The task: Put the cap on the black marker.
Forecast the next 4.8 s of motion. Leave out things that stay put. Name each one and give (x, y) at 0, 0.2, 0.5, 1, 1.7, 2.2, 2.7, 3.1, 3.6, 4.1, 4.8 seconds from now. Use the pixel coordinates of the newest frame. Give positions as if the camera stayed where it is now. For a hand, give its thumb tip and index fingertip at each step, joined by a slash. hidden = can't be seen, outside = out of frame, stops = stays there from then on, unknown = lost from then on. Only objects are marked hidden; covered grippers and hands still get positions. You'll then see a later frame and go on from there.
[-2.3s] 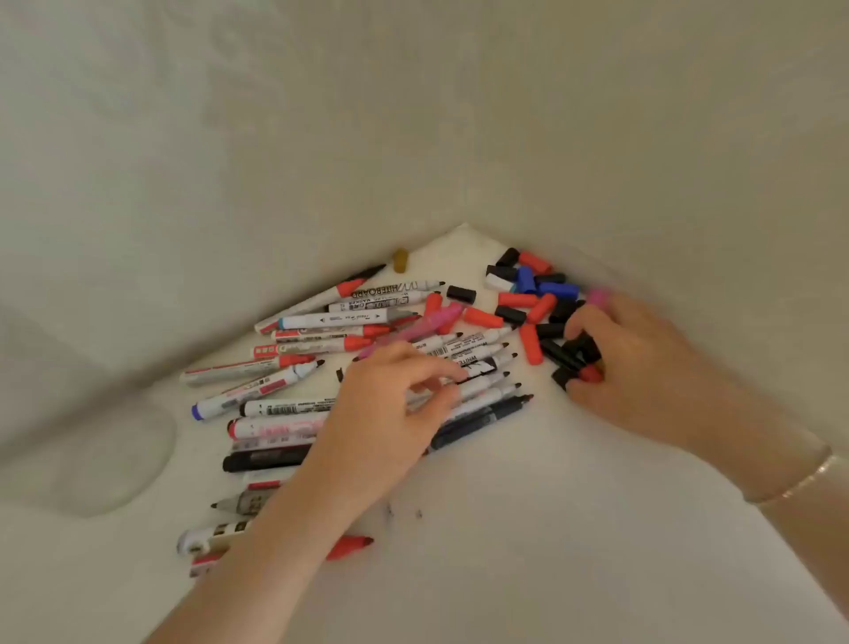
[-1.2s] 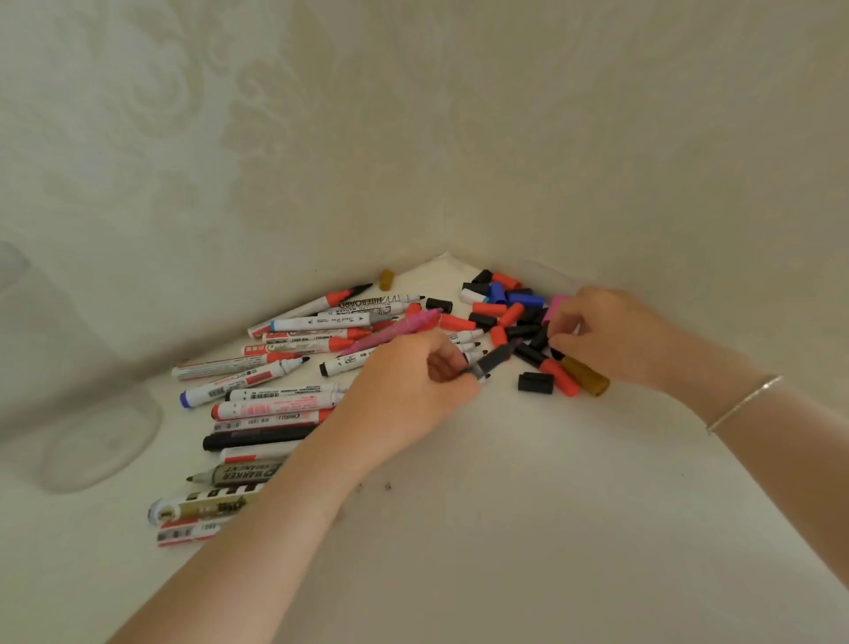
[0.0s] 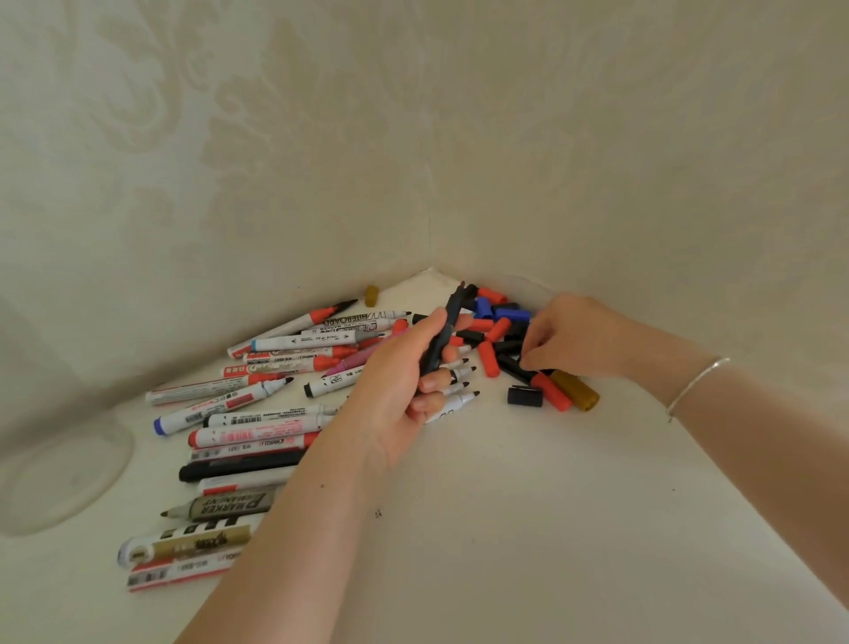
black marker with red tip: (440, 339) (432, 343) (424, 346) (419, 340) (428, 335) (417, 314) (422, 314) (421, 328) (414, 339) (417, 309) (424, 324)
long black cap: (517, 370) (510, 368) (507, 351) (484, 277) (454, 291) (437, 271) (457, 255) (500, 345) (512, 369) stops
red cap: (550, 390) (550, 390) (550, 390) (550, 390) (550, 390) (550, 390) (550, 390) (550, 390) (543, 410) (491, 259) (451, 290)
left hand: (445, 313)/(473, 323) (436, 320)/(463, 330) (427, 322)/(458, 332) (426, 322)/(442, 318) (436, 324)/(446, 313) (420, 309)/(436, 304) (426, 313)/(443, 294) (421, 322)/(446, 327) (411, 319)/(444, 306) (420, 321)/(434, 287) (436, 321)/(447, 296)
right hand: (521, 360)/(519, 365) (515, 367)/(523, 368) (520, 360)/(507, 346) (481, 282)/(465, 248) (458, 280)/(455, 264) (439, 244)/(435, 242) (456, 233)/(447, 230) (494, 341)/(490, 338) (539, 395)/(536, 383) (486, 262)/(469, 263) (446, 283)/(431, 296)

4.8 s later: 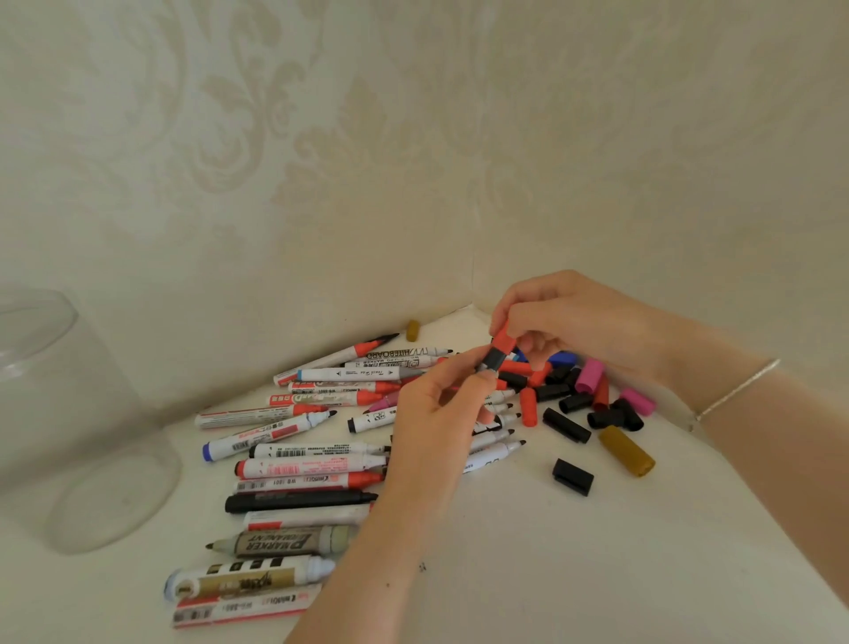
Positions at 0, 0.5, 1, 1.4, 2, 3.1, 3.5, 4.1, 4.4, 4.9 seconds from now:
black marker with red tip: (483, 373) (478, 372) (479, 353) (471, 354) (466, 351) (467, 341) (426, 294) (361, 280) (360, 297) (443, 371)
red cap: (505, 337) (528, 318) (605, 425) (603, 468) stops
small black cap: hidden hidden hidden hidden (547, 391) (565, 366) (550, 387) stops
left hand: (491, 369)/(505, 345) (498, 371)/(503, 365) (483, 351)/(495, 360) (474, 355)/(493, 365) (466, 349)/(485, 361) (465, 343)/(484, 329) (438, 278)/(447, 270) (373, 262)/(379, 249) (377, 284)/(384, 276) (466, 367)/(462, 361)
right hand: (502, 331)/(488, 343) (528, 311)/(513, 323) (586, 405)/(572, 398) (563, 416)/(551, 411) (550, 390)/(544, 391) (579, 364)/(577, 353) (557, 373)/(553, 370) (501, 316)/(472, 322) (486, 342)/(453, 345) (579, 363)/(565, 364)

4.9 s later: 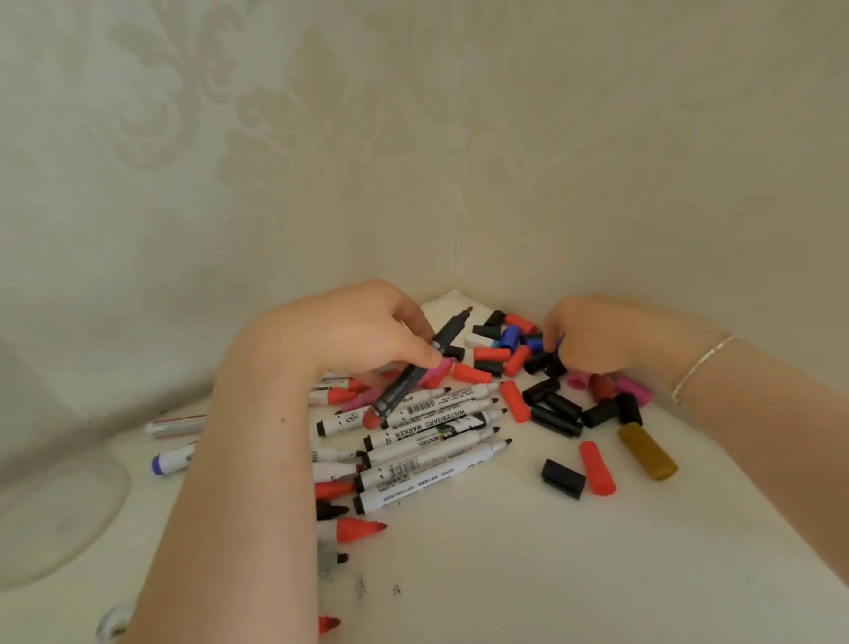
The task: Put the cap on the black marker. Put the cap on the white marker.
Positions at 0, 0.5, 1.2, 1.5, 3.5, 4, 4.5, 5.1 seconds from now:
black marker with red tip: (418, 368) (448, 396) (432, 396) (420, 393) hidden (386, 403) stops
long black cap: (556, 421) (556, 421) (535, 431) stops
wide black cap: (564, 478) (564, 478) (564, 478) (564, 478) (564, 478) (564, 478) (550, 436) (506, 272)
white marker with black print: (427, 459) (427, 459) (427, 459) (427, 459) (459, 432) (434, 378) (432, 372) (394, 327)
left hand: (444, 363)/(440, 355) (469, 381)/(471, 372) (459, 385)/(460, 372) (445, 386)/(445, 373) (487, 413)/(463, 399) (459, 368)/(451, 348) (454, 359)/(455, 341) (413, 301)/(440, 310)
right hand: (570, 352)/(555, 353) (611, 397)/(579, 383) (524, 433)/(538, 420) (560, 348)/(528, 330) (547, 397)/(530, 387) (541, 458)/(555, 432) (538, 432)/(548, 425) (500, 271)/(483, 267)

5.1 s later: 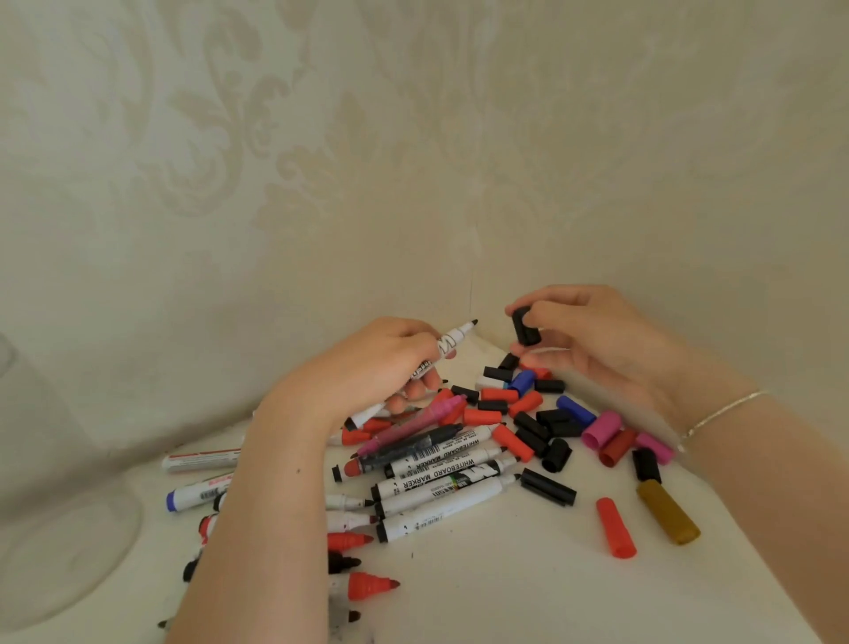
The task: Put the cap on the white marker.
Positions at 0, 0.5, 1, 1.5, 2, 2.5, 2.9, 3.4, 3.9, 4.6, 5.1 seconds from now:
wide black cap: (525, 325) (496, 309) (486, 309) (476, 282) (527, 367) (557, 403) (581, 430) (611, 465) stops
white marker with black print: (414, 373) (424, 359) (424, 353) (440, 378) (456, 404) (442, 431) (433, 414) (422, 393) stops
black cap: (552, 417) (552, 417) (552, 417) (552, 417) (552, 417) (552, 417) (520, 415) (506, 352) (509, 344) (508, 334) (486, 335)
left hand: (433, 348)/(458, 358) (454, 328)/(471, 342) (474, 313)/(487, 335) (469, 286)/(483, 312) (511, 373)/(502, 412) (488, 408)/(482, 433) (466, 402)/(460, 425) (469, 372)/(476, 380) (467, 359)/(475, 366) (468, 356)/(476, 364) (470, 344)/(481, 361)
right hand: (518, 322)/(502, 317) (501, 311)/(483, 296) (487, 310)/(472, 295) (476, 287)/(455, 266) (538, 359)/(524, 351) (571, 423)/(560, 423) (529, 411)/(513, 402) (513, 349)/(493, 341) (511, 344)/(493, 327) (515, 327)/(505, 318) (495, 331)/(477, 316)

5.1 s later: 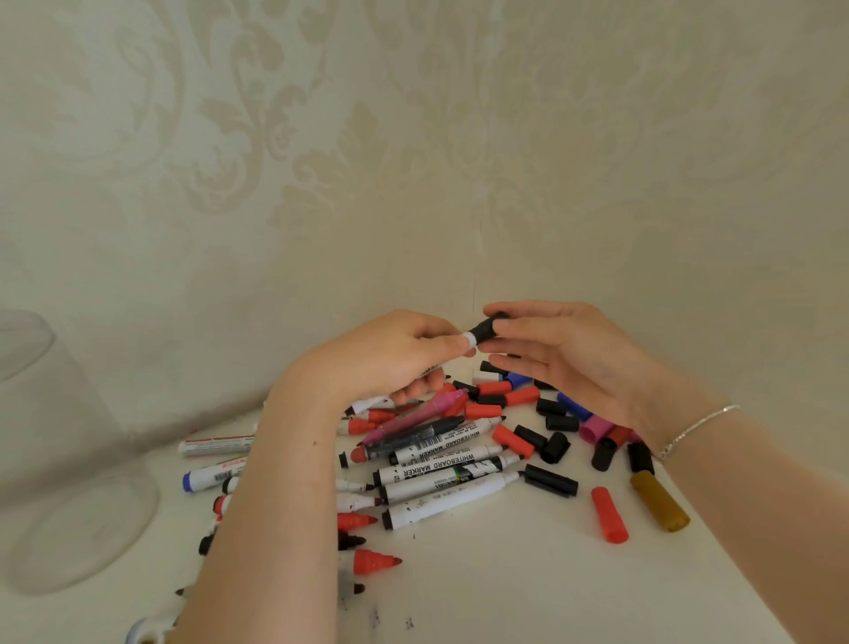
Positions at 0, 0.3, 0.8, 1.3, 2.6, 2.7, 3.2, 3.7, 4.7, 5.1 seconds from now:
wide black cap: (604, 454) (604, 454) (604, 454) (604, 454) (604, 454) (604, 454) (603, 460) (559, 359) (511, 341) (504, 319)
white marker with black print: (422, 373) (430, 343) (441, 306) (465, 323) (401, 431) (400, 441) stops
black cap: (487, 328) (481, 312) (481, 277) (500, 301) (449, 417) (453, 423) stops
plain white marker: (451, 499) (451, 499) (451, 499) (451, 499) (451, 441) (488, 406) (457, 415) (449, 406) (443, 378) (450, 354)
left hand: (472, 337)/(482, 353) (473, 317)/(484, 329) (475, 286)/(480, 308) (495, 312)/(488, 318) (485, 406)/(491, 403) (502, 425)/(502, 400) (500, 408)/(501, 425) (491, 397)/(487, 411) (494, 355)/(505, 369) (504, 316)/(506, 343)
right hand: (495, 325)/(479, 311) (489, 301)/(477, 294) (467, 274)/(468, 262) (483, 305)/(485, 292) (489, 439)/(480, 427) (489, 418)/(487, 404) (603, 462)/(608, 439) (550, 351)/(538, 350) (513, 334)/(511, 324) (504, 307)/(491, 303)

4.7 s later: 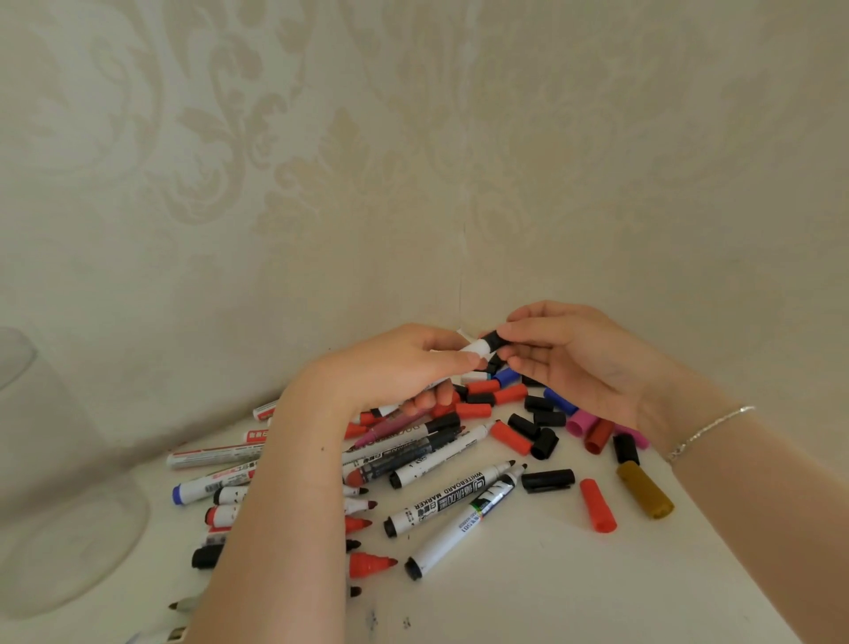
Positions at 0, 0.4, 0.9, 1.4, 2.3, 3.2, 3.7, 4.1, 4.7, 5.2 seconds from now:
wide black cap: (496, 340) (489, 318) (487, 302) (444, 395) hidden hidden (428, 415) stops
plain white marker: (431, 378) (437, 355) (412, 395) (393, 425) hidden (376, 431) stops
white marker with dark label: (463, 523) (463, 523) (463, 523) (463, 523) (463, 523) (460, 461) (423, 343) (419, 347) (415, 337) (429, 343)
black cap: (539, 404) (539, 404) (539, 404) (537, 404) (522, 364) (516, 347) (504, 301) (498, 301) (499, 299) (495, 309)
left hand: (480, 354)/(492, 367) (489, 316)/(492, 342) (486, 309)/(482, 335) (437, 412)/(424, 400) (482, 460)/(466, 455) (506, 420)/(477, 420) (459, 326)/(470, 326) (457, 330)/(467, 328) (449, 320)/(462, 320) (471, 318)/(488, 321)
right hand: (499, 333)/(496, 323) (489, 307)/(476, 303) (476, 295)/(468, 299) (557, 402)/(528, 394) (518, 374)/(514, 354) (522, 346)/(502, 337) (508, 296)/(509, 287) (503, 296)/(504, 283) (495, 295)/(484, 292) (493, 280)/(477, 301)

